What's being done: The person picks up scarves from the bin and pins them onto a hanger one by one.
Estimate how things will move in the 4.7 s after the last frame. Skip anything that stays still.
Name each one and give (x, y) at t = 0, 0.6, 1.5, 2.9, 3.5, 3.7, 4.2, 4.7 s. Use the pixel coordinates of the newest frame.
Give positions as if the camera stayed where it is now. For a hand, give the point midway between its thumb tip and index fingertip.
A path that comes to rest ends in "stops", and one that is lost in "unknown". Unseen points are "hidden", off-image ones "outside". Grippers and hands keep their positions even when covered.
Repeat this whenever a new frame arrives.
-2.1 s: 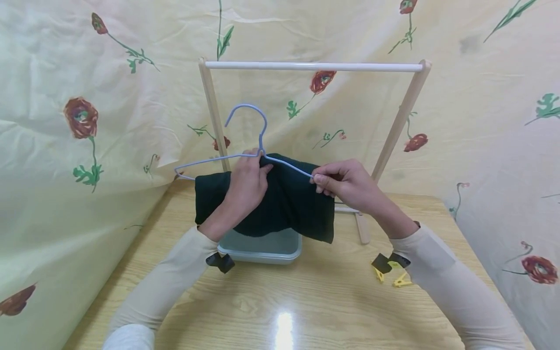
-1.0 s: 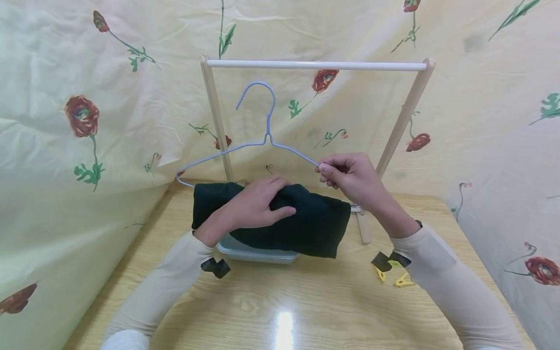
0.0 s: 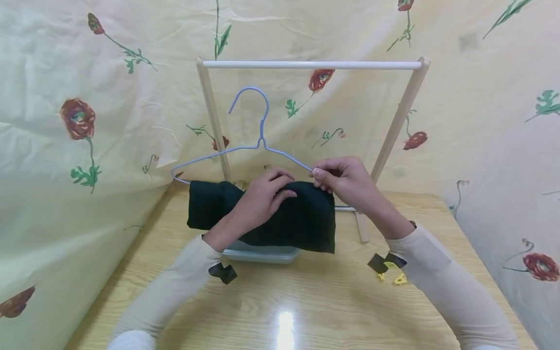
light blue wire hanger: (262, 145) (260, 146) (256, 135) (264, 140) (268, 138) (272, 133) (276, 133) (281, 133)
dark green scarf: (264, 218) (264, 199) (260, 214) (268, 218) (273, 220) (278, 216) (283, 213) (284, 211)
left hand: (306, 190) (286, 165) (316, 194) (282, 190) (279, 197) (260, 185) (235, 182) (238, 179)
right hand: (322, 173) (319, 176) (316, 169) (321, 170) (326, 168) (329, 165) (334, 163) (334, 165)

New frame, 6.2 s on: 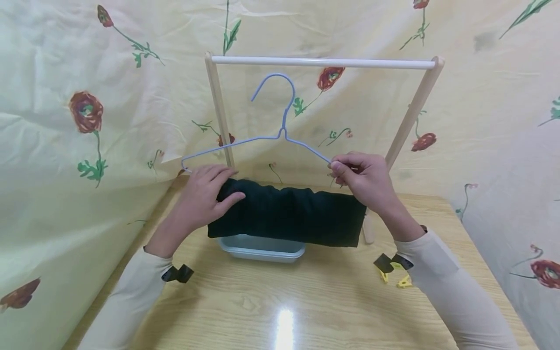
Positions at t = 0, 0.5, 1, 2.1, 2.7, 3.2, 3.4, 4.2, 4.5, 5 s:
light blue wire hanger: (283, 134) (286, 140) (285, 139) (280, 140) (274, 142) (273, 142) (271, 142) (270, 143) (275, 141) (276, 141)
dark green scarf: (286, 214) (288, 216) (286, 216) (280, 218) (277, 218) (275, 218) (273, 218) (273, 220) stops
left hand: (249, 186) (245, 192) (250, 188) (299, 199) (319, 205) (326, 206) (332, 205) (335, 205) (326, 206) (307, 204)

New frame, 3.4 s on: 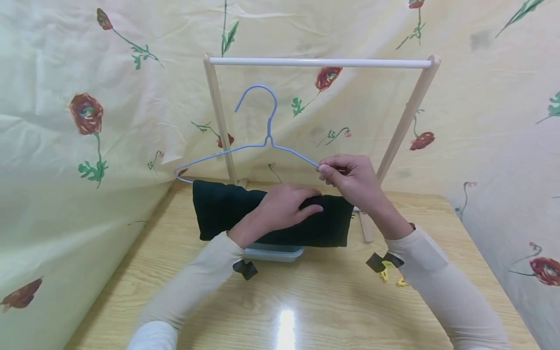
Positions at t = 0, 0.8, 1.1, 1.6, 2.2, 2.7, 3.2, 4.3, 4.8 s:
light blue wire hanger: (269, 142) (268, 142) (273, 141) (274, 141) (279, 143) (282, 144) (284, 145) stops
dark green scarf: (272, 218) (272, 220) (275, 220) (275, 221) (280, 222) (284, 223) stops
left hand: (330, 204) (334, 203) (324, 205) (306, 203) (282, 201) (267, 200) (258, 201) (242, 171) (248, 160)
right hand: (329, 169) (330, 170) (332, 168) (333, 169) (337, 169) stops

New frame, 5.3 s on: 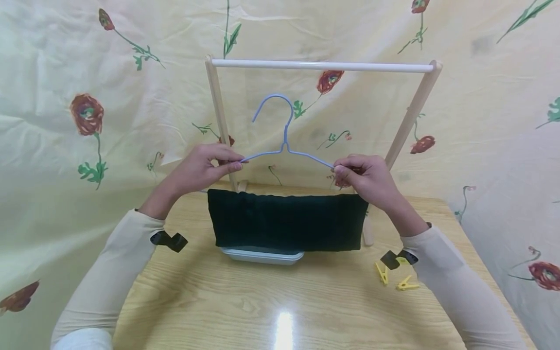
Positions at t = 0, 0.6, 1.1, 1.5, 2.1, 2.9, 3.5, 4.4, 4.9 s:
light blue wire hanger: (285, 148) (288, 146) (289, 145) (288, 143) (276, 132) (274, 129) (276, 130) stops
dark green scarf: (288, 222) (289, 220) (289, 217) (289, 217) (281, 210) stops
left hand: (251, 166) (254, 166) (254, 163) (252, 161) (241, 152) stops
right hand: (342, 170) (344, 166) (345, 164) (354, 160) (399, 160) (428, 226) (427, 263) (418, 281) (418, 283)

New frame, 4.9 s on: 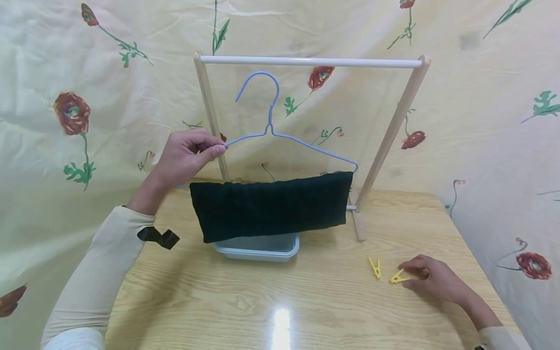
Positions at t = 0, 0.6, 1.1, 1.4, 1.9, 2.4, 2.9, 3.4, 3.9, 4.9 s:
light blue wire hanger: (270, 129) (270, 130) (270, 130) (271, 130) (272, 129) (275, 129) (275, 129) (274, 127) (277, 123) (280, 122)
dark green scarf: (272, 207) (272, 207) (272, 207) (271, 207) (272, 208) (275, 205) (276, 206) (279, 206) (284, 202) (287, 198)
yellow clothespin: (399, 277) (403, 271) (399, 254) (395, 242) (384, 227) (368, 211) (341, 197) (315, 186) (281, 178) (228, 182)
left hand: (232, 150) (232, 150) (232, 150) (233, 150) (234, 149) (238, 149) (238, 151) (238, 150) (242, 148) (245, 147)
right hand: (409, 276) (416, 270) (413, 254) (411, 243) (401, 227) (386, 210) (361, 193) (333, 179) (296, 174) (242, 178)

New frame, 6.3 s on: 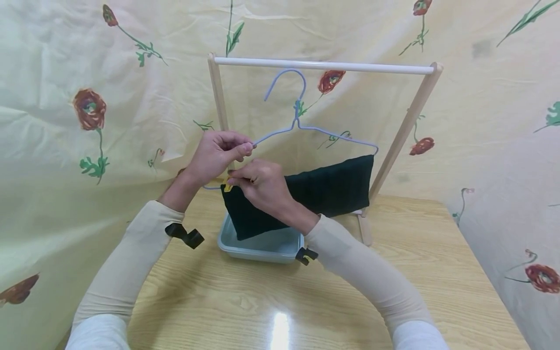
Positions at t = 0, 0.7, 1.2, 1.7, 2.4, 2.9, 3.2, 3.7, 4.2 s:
light blue wire hanger: (296, 124) (295, 126) (290, 128) (287, 129) (286, 131) (285, 131) stops
dark green scarf: (298, 197) (297, 200) (294, 203) (291, 204) (288, 208) (285, 206) stops
yellow clothespin: (227, 184) (224, 183) (222, 183) (218, 185) (215, 182) stops
left hand: (260, 147) (259, 150) (255, 150) (251, 150) (250, 150) stops
right hand: (237, 179) (231, 184) (231, 187) (255, 190) (334, 191) (380, 210) (394, 226) (394, 247) (391, 262)

